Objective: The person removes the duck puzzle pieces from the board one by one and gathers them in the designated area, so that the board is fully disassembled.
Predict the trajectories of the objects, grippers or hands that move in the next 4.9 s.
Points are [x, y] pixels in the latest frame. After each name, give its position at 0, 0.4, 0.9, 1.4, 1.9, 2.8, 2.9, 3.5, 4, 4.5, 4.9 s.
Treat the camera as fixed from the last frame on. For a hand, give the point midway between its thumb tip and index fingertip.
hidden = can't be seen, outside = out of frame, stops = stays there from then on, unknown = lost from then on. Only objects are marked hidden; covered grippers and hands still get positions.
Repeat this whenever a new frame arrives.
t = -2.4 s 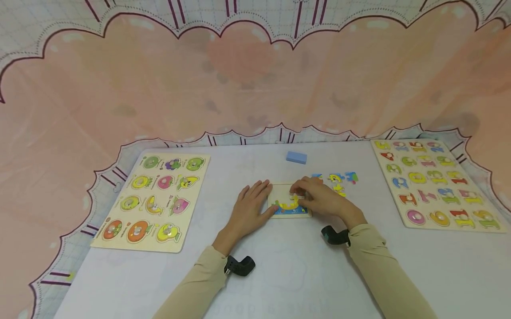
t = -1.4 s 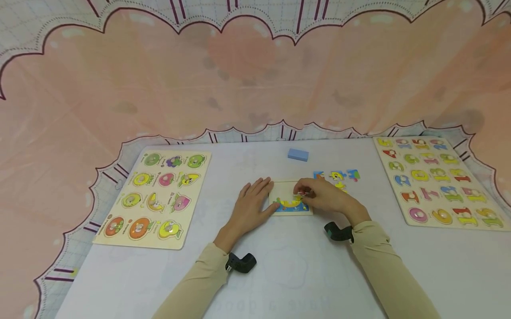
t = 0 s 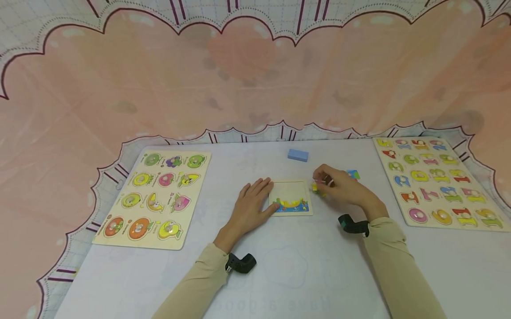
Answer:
yellow and pink jigsaw piece: [315, 188] [326, 188] [339, 187] [348, 187] [354, 189] [356, 190] stops
right hand: [309, 182] [318, 182] [330, 181] [340, 183] [345, 185] [348, 185] [348, 184] [324, 178] [297, 187] [280, 197] [275, 202]

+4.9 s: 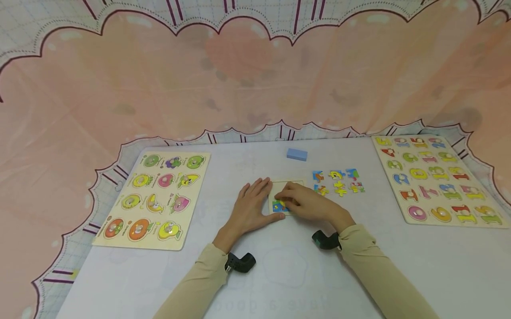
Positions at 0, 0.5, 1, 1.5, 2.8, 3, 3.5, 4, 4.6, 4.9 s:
blue and green corner jigsaw piece: [278, 206] [278, 205] [278, 206] [278, 204] [304, 199] [308, 200] [317, 203] [322, 204] stops
right hand: [274, 201] [276, 201] [274, 200] [273, 200] [301, 196] [306, 197] [314, 199] [318, 201] stops

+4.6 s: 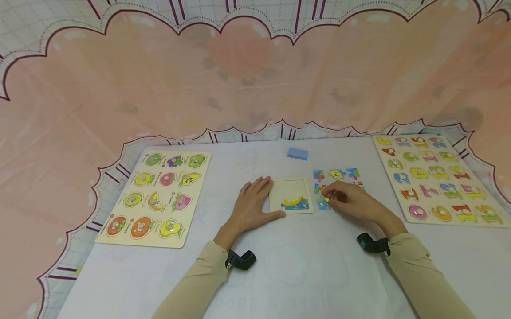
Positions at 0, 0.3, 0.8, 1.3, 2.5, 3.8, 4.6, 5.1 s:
yellow and blue edge jigsaw piece: [291, 205] [291, 205] [291, 205] [291, 204] [290, 204] [298, 204] [312, 202] [323, 200]
right hand: [320, 200] [319, 200] [315, 198] [293, 203] [287, 204] [296, 200] [307, 198] [317, 196]

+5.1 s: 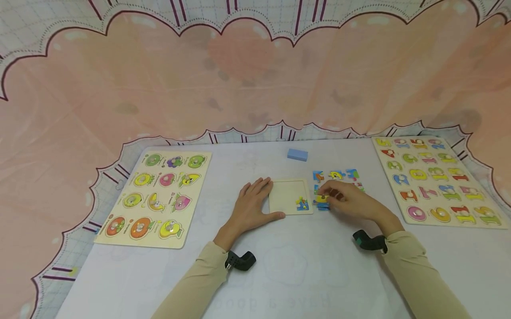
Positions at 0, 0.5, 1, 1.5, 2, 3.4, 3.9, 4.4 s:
yellow and blue edge jigsaw piece: [323, 201] [332, 202] [337, 203] [339, 203] [339, 204] hidden hidden hidden
right hand: [317, 197] [327, 198] [332, 200] [335, 200] [335, 203] [294, 203] stops

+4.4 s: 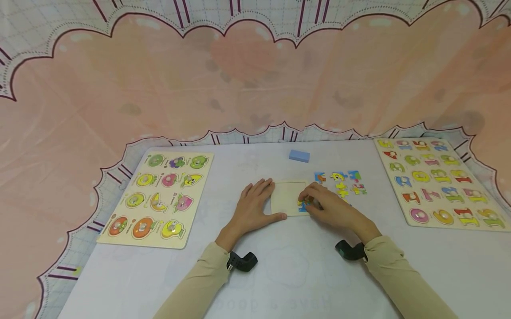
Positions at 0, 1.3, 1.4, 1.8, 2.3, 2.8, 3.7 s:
blue and yellow corner jigsaw piece: [303, 206] [318, 203] [322, 200] [333, 199] [345, 198] [353, 200] [362, 203]
right hand: [297, 205] [312, 196] [315, 195] [325, 192] [335, 192] [344, 193] [355, 197]

